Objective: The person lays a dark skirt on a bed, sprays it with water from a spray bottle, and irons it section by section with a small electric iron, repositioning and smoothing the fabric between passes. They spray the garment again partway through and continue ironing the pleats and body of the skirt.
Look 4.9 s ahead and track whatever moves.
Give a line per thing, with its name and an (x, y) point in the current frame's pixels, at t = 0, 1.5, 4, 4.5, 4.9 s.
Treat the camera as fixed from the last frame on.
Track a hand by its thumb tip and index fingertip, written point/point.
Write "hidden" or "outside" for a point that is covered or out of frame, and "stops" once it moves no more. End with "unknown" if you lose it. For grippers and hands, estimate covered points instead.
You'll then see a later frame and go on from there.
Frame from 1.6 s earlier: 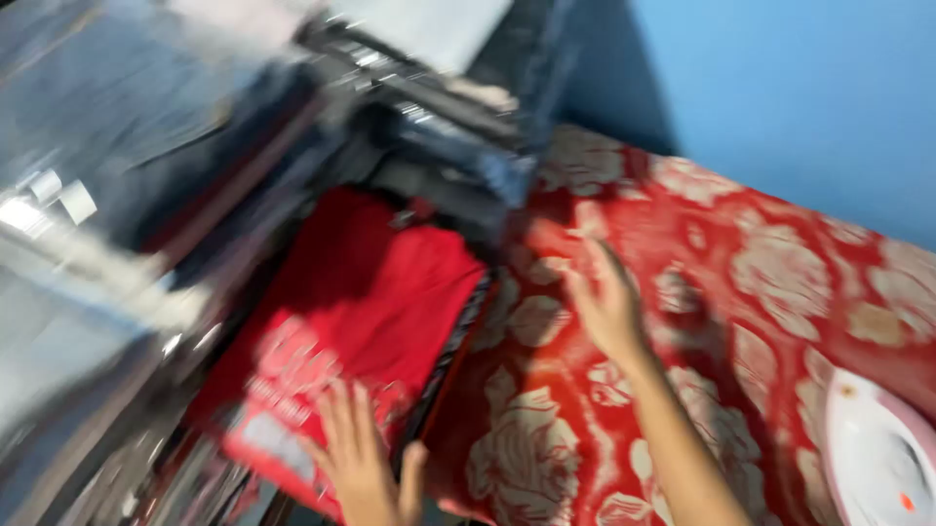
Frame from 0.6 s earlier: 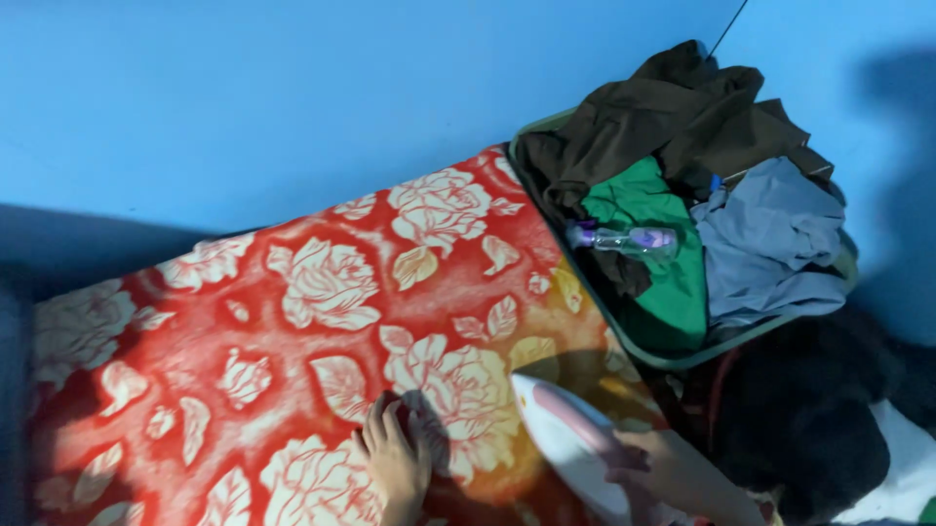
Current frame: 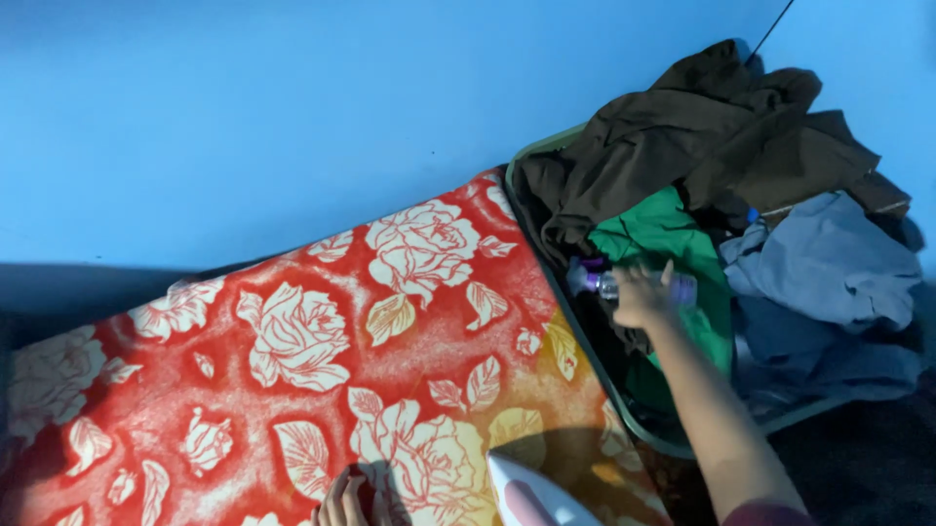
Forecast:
clear spray bottle with purple trigger: (636, 285) (376, 314) (676, 200) outside outside
dark olive skirt: (629, 153) (362, 168) (368, 339) (390, 381) (387, 392)
left hand: (385, 475)/(363, 462) (366, 495)/(358, 473) outside outside outside
right hand: (611, 313)/(614, 271) (328, 255)/(404, 252) (701, 206)/(682, 189) (378, 517)/(389, 485) (434, 480)/(439, 466)

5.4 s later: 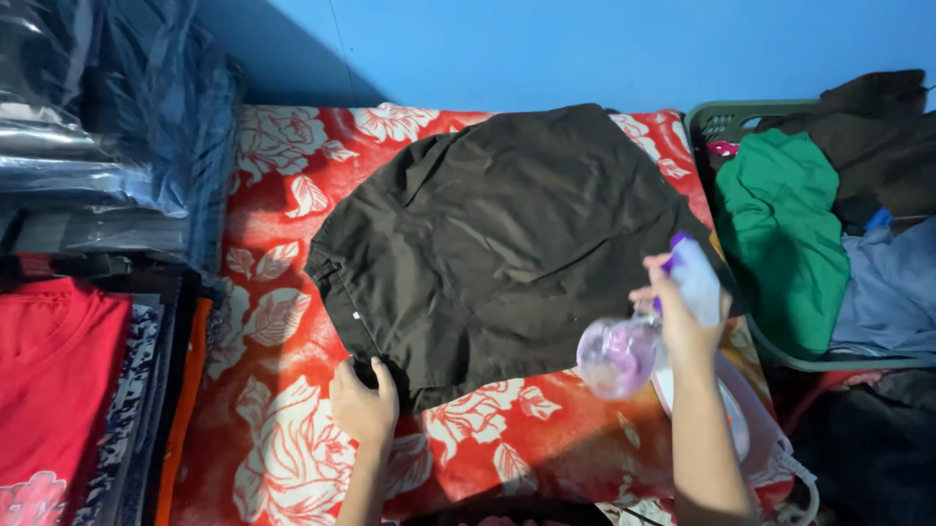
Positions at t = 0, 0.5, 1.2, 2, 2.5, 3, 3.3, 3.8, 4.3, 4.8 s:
clear spray bottle with purple trigger: (638, 333) (610, 334) (607, 372) (674, 437) (643, 465) (842, 441) (855, 386) (871, 228) (892, 27) (679, 263)
dark olive skirt: (512, 251) (522, 255) (517, 250) (518, 254) (523, 249) (516, 248) (506, 260) (580, 233) (563, 273) (481, 256)
left hand: (374, 361)/(357, 361) (374, 361)/(357, 361) (373, 362)/(356, 361) (363, 365)/(359, 365) (367, 363)/(363, 363) (357, 366)/(350, 371) (363, 362)/(355, 368) (374, 309)/(380, 295) (252, 381)/(230, 329) (338, 348)/(312, 348)
right hand: (653, 262)/(657, 261) (607, 252)/(612, 231) (627, 292)/(625, 295) (711, 388)/(691, 401) (625, 427)/(621, 426) (858, 382)/(828, 380) (789, 315)/(759, 314) unknown

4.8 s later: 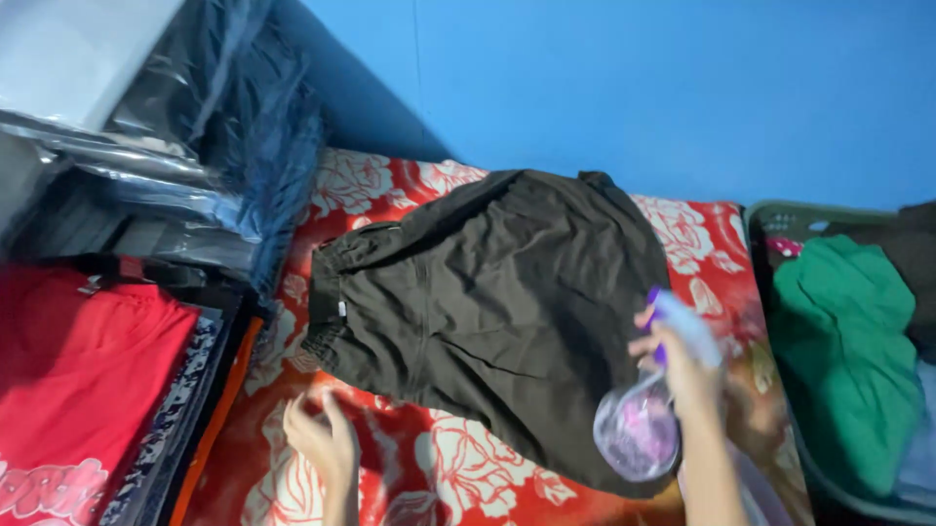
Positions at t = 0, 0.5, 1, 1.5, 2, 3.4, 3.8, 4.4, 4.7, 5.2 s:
clear spray bottle with purple trigger: (645, 402) outside outside (771, 444) (834, 399) stops
dark olive skirt: (505, 307) (505, 307) (505, 307) (505, 307) (505, 325) (536, 258) (526, 202) (493, 324) (484, 303) (492, 296)
left hand: (327, 397)/(304, 393) (298, 424)/(292, 413) (303, 423)/(301, 414) (314, 420)/(304, 415) (311, 385)/(306, 404) (252, 216)/(246, 224) (168, 205)/(175, 211) (293, 409)/(272, 437) (321, 346)/(291, 364) (316, 366)/(281, 398)
right hand: (659, 321)/(649, 312) (571, 503)/(560, 493) outside (834, 372)/(859, 369) (728, 414)/(735, 421) (799, 201)/(821, 225) (878, 185)/(883, 233) (706, 355)/(727, 373) (639, 266)/(682, 270) (717, 276)/(736, 299)

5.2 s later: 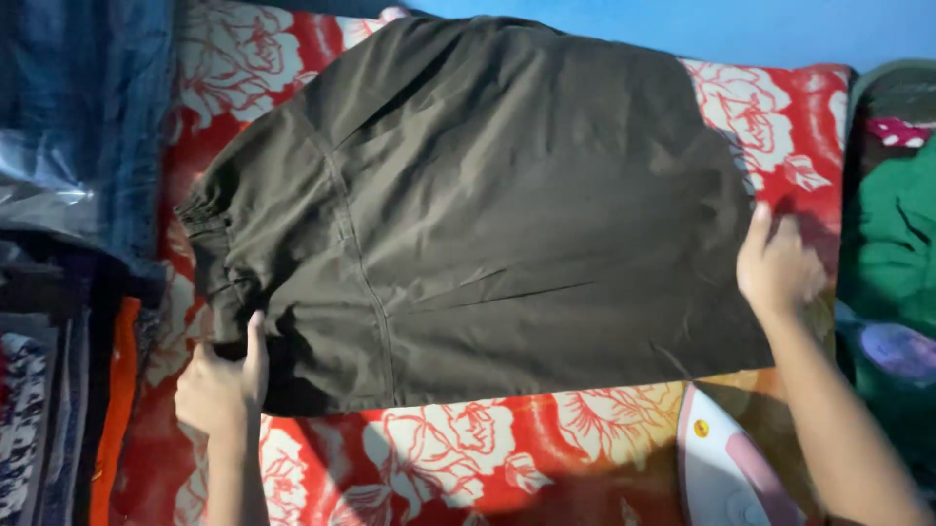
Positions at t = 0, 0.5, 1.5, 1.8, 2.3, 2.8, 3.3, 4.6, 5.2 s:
pink and white electric iron: (734, 470) (734, 470) (562, 366) (525, 357) (514, 350) (702, 351) (687, 325) (372, 351) (353, 352)
dark olive skirt: (483, 226) (475, 224) (440, 251) stops
left hand: (258, 316)/(217, 353) (259, 323)/(224, 362) (240, 343)/(230, 372) (232, 342)/(228, 375) (229, 343)/(222, 378) (217, 347)/(211, 388) (206, 350)/(208, 383) (197, 339)/(207, 364) (194, 342)/(200, 373)
right hand: (762, 208)/(773, 235) (734, 294)/(788, 301) (514, 361)/(552, 358) (478, 354)/(519, 356) (465, 361)/(504, 357) (671, 344)/(717, 339) (642, 303)/(686, 309) (283, 380)/(345, 355) (256, 379)/(322, 350)

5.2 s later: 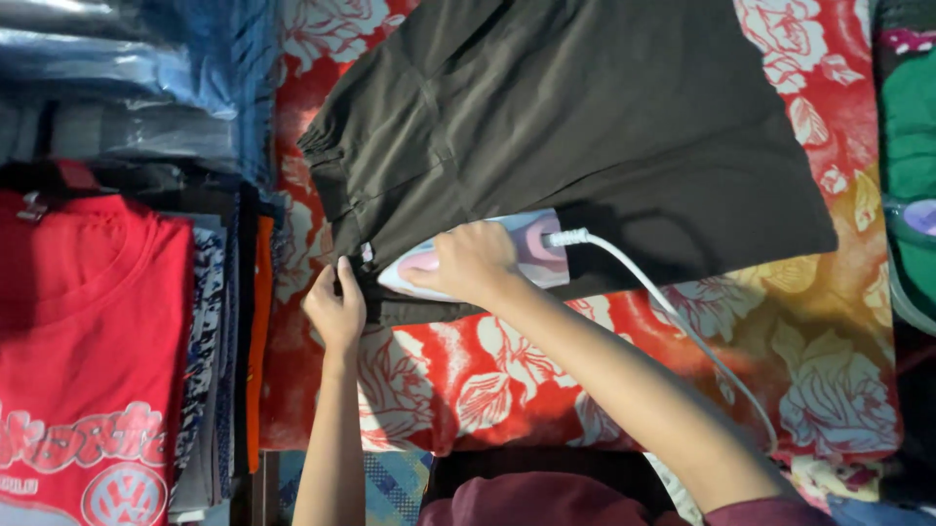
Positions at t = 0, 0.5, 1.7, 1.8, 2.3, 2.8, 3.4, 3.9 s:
pink and white electric iron: (475, 260) (737, 231) (733, 224) (689, 233) (652, 239) (740, 225) (665, 225) (709, 231)
right hand: (407, 275)/(453, 255) (661, 250)/(715, 236) (668, 239)/(719, 227) (624, 256)/(670, 238) (564, 262)/(608, 248) (690, 236)/(738, 228) (590, 252)/(636, 238) (670, 255)/(704, 234)

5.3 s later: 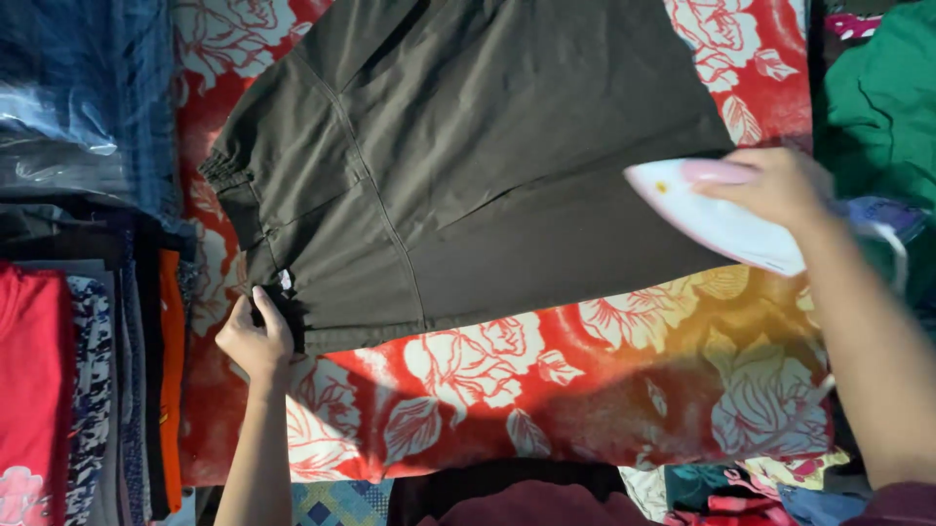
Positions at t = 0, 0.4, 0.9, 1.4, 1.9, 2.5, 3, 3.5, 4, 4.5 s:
pink and white electric iron: (724, 209) (781, 270) (760, 294) (760, 294) (760, 294) (760, 294) (760, 294) (760, 294) (760, 294) (673, 275)
dark olive skirt: (468, 158) (468, 158) (468, 158) (467, 180) (420, 225) (406, 211) (409, 207) stops
left hand: (253, 290)/(259, 325) (253, 291)/(256, 327) (362, 349)/(343, 325) (359, 336)/(371, 312) (220, 364)/(227, 349) (354, 265)/(352, 254) (357, 254)/(357, 247) (460, 298)/(472, 269) (459, 264)/(453, 241) (380, 265)/(370, 253)
right hand: (689, 191)/(716, 175) (783, 207)/(819, 242) (684, 252)/(680, 234) (717, 224)/(712, 226) (635, 374)/(619, 357) (591, 204)/(627, 207) (595, 195)/(619, 204) (536, 261)/(545, 243) (651, 221)/(701, 213) (692, 293)/(683, 249)

